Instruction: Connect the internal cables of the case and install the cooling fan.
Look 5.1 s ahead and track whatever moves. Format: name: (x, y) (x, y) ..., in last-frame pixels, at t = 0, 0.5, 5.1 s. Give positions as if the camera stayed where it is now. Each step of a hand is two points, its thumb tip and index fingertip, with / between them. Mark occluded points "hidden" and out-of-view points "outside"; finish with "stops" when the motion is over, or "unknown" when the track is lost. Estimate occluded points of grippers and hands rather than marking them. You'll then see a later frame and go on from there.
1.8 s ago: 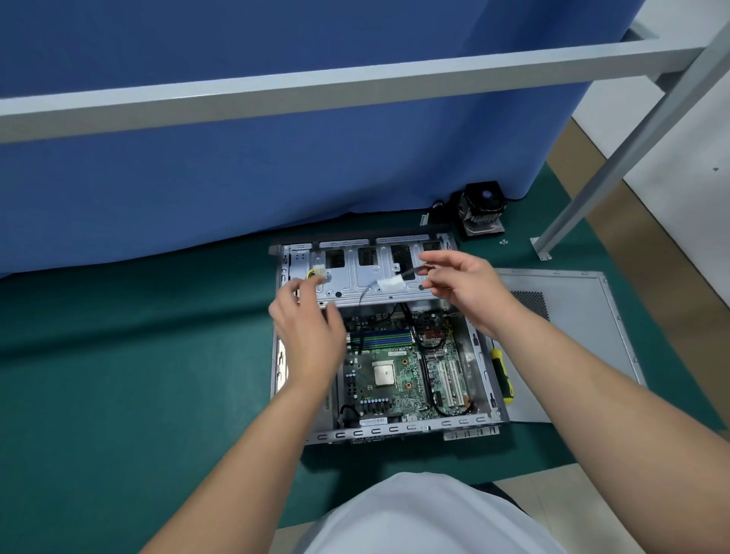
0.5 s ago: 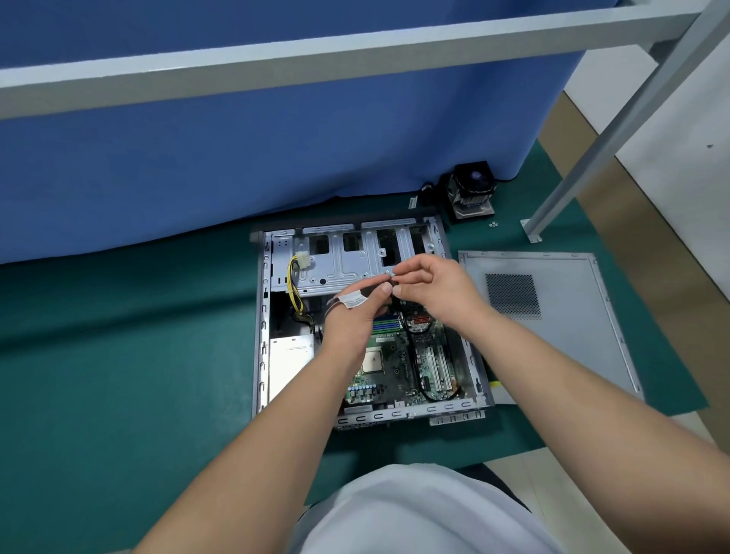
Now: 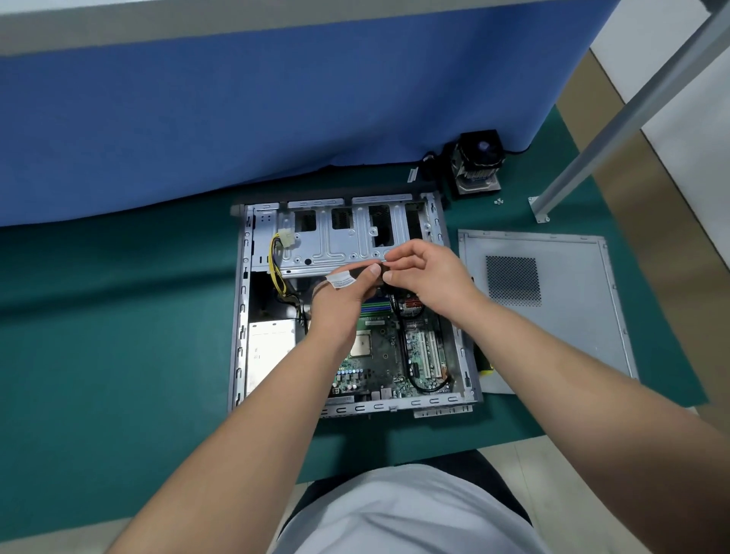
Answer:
black cable with white label: (339, 279) (333, 304) hidden
left hand: (376, 269)/(376, 263) (366, 300)/(368, 300) unknown
right hand: (383, 277)/(386, 261) (387, 250)/(378, 221) (371, 252)/(359, 224)

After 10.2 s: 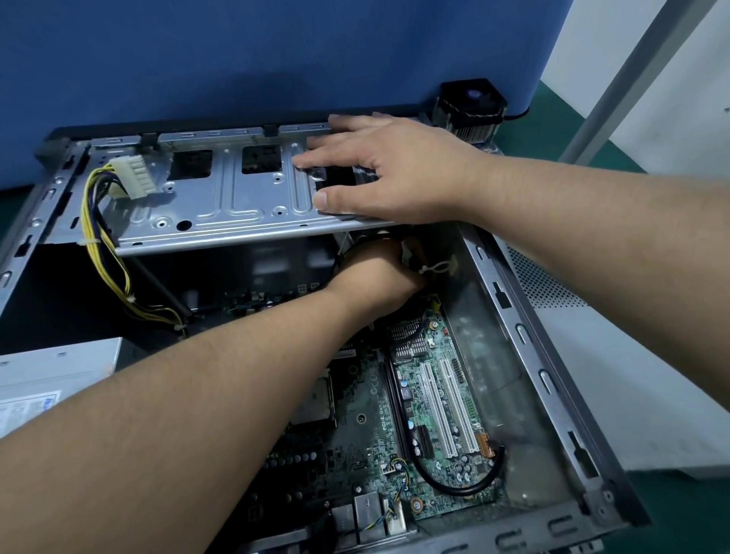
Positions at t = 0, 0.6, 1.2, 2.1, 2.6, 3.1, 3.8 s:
black cable with white label: (356, 243) (356, 244) (356, 245) (347, 243) (271, 252) (258, 247) (257, 248)
left hand: (426, 271)/(419, 268) (425, 271)/(418, 269) (426, 273)/(421, 271) (419, 271)/(409, 268) (365, 275)/(379, 264) (353, 260)/(376, 253) (352, 253)/(370, 255)
right hand: (314, 193)/(294, 154) (315, 192)/(295, 154) (315, 192)/(295, 154) (317, 193)/(297, 156) (345, 168)/(337, 174) (374, 263)/(374, 250) (396, 215)/(366, 220)

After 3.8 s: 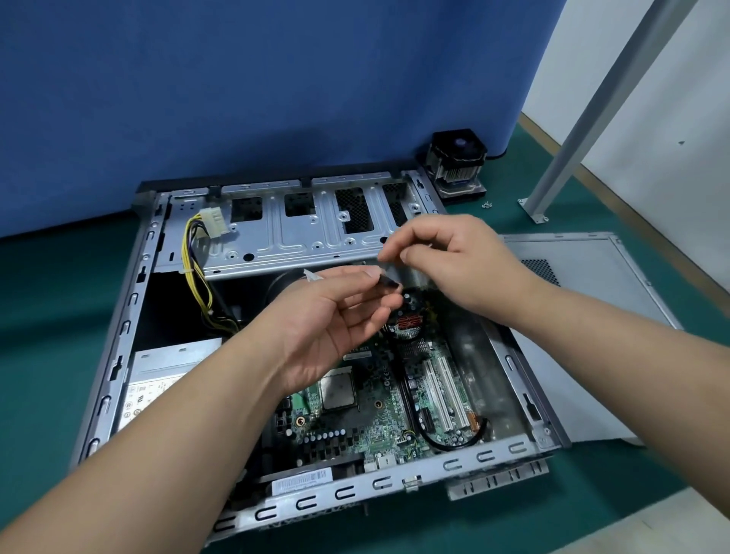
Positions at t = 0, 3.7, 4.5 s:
black cable with white label: (310, 275) (373, 279) (351, 399)
left hand: (378, 279)/(386, 279) (418, 294)/(411, 286) (419, 313)/(403, 297)
right hand: (404, 251)/(384, 255) (349, 224)/(335, 198) (349, 225)/(335, 199)

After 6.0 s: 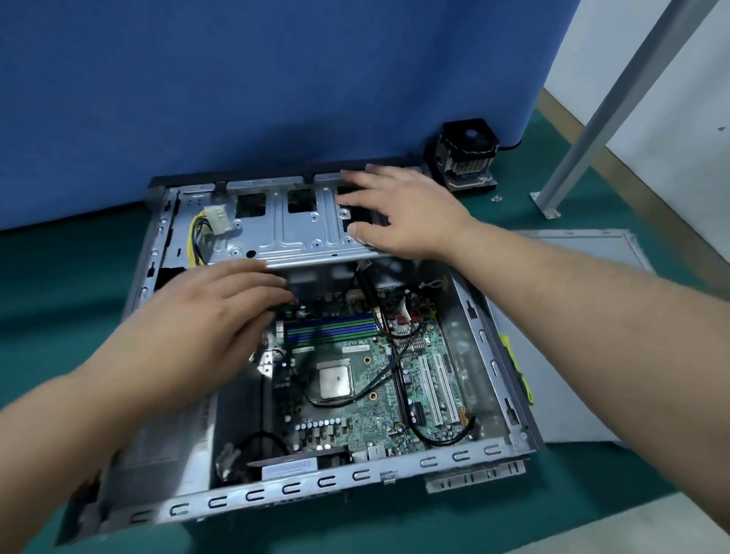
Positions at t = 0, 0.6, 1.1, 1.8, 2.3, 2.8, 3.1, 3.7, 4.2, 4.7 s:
black cable with white label: (371, 386) (371, 386) (350, 366) (309, 292) (272, 276) (264, 258) hidden hidden hidden hidden
yellow-black power cable with large white connector: (196, 249) (196, 249) (196, 249) (196, 249) (196, 249) (217, 247) (245, 272) (258, 290) (325, 346) (342, 353)
left hand: (266, 319)/(280, 289) (226, 316)/(227, 266) (219, 309)/(220, 264) (265, 322)/(274, 295) (209, 279)/(210, 278) (205, 271)/(210, 242) (219, 275)/(228, 261) (222, 254)/(230, 253) (244, 295)/(258, 294) (250, 328)/(246, 332)
right hand: (351, 224)/(339, 195) (346, 324)/(346, 310) (359, 345)/(352, 346) (350, 301)/(332, 296) (304, 343)/(300, 330) (228, 321)/(241, 279) (223, 304)/(214, 295) (261, 323)/(258, 337) (304, 354)/(304, 365) (320, 343)/(345, 358)

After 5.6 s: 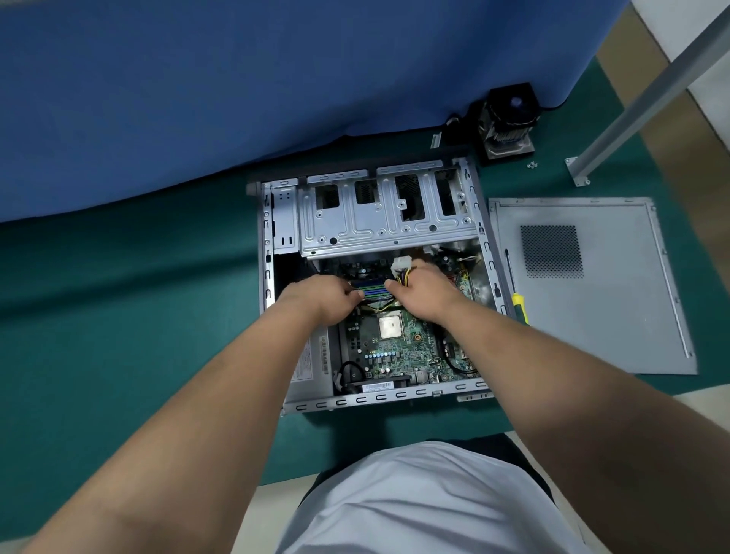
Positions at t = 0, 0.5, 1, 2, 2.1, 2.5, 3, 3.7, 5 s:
yellow-black power cable with large white connector: (400, 283) (406, 283) (406, 282) (293, 239) (296, 237) (304, 234) stops
thin yellow-black power cable with small connector: (376, 307) (383, 304) (379, 300) (368, 313) (370, 313) (373, 318) (375, 316) (369, 278) (367, 279)
left hand: (363, 291)/(349, 287) (373, 310)/(377, 295) (352, 297)/(367, 287) (307, 268)/(289, 266) (308, 268)/(292, 262) (306, 268)/(292, 246) (306, 264)/(297, 241) stops
right hand: (387, 282)/(408, 299) (387, 286)/(390, 279) (383, 281)/(384, 269) (396, 290)/(398, 281) (400, 289)/(398, 283) (406, 310)/(402, 300) (410, 303)/(409, 297) (401, 259)/(389, 244) (393, 258)/(377, 248)

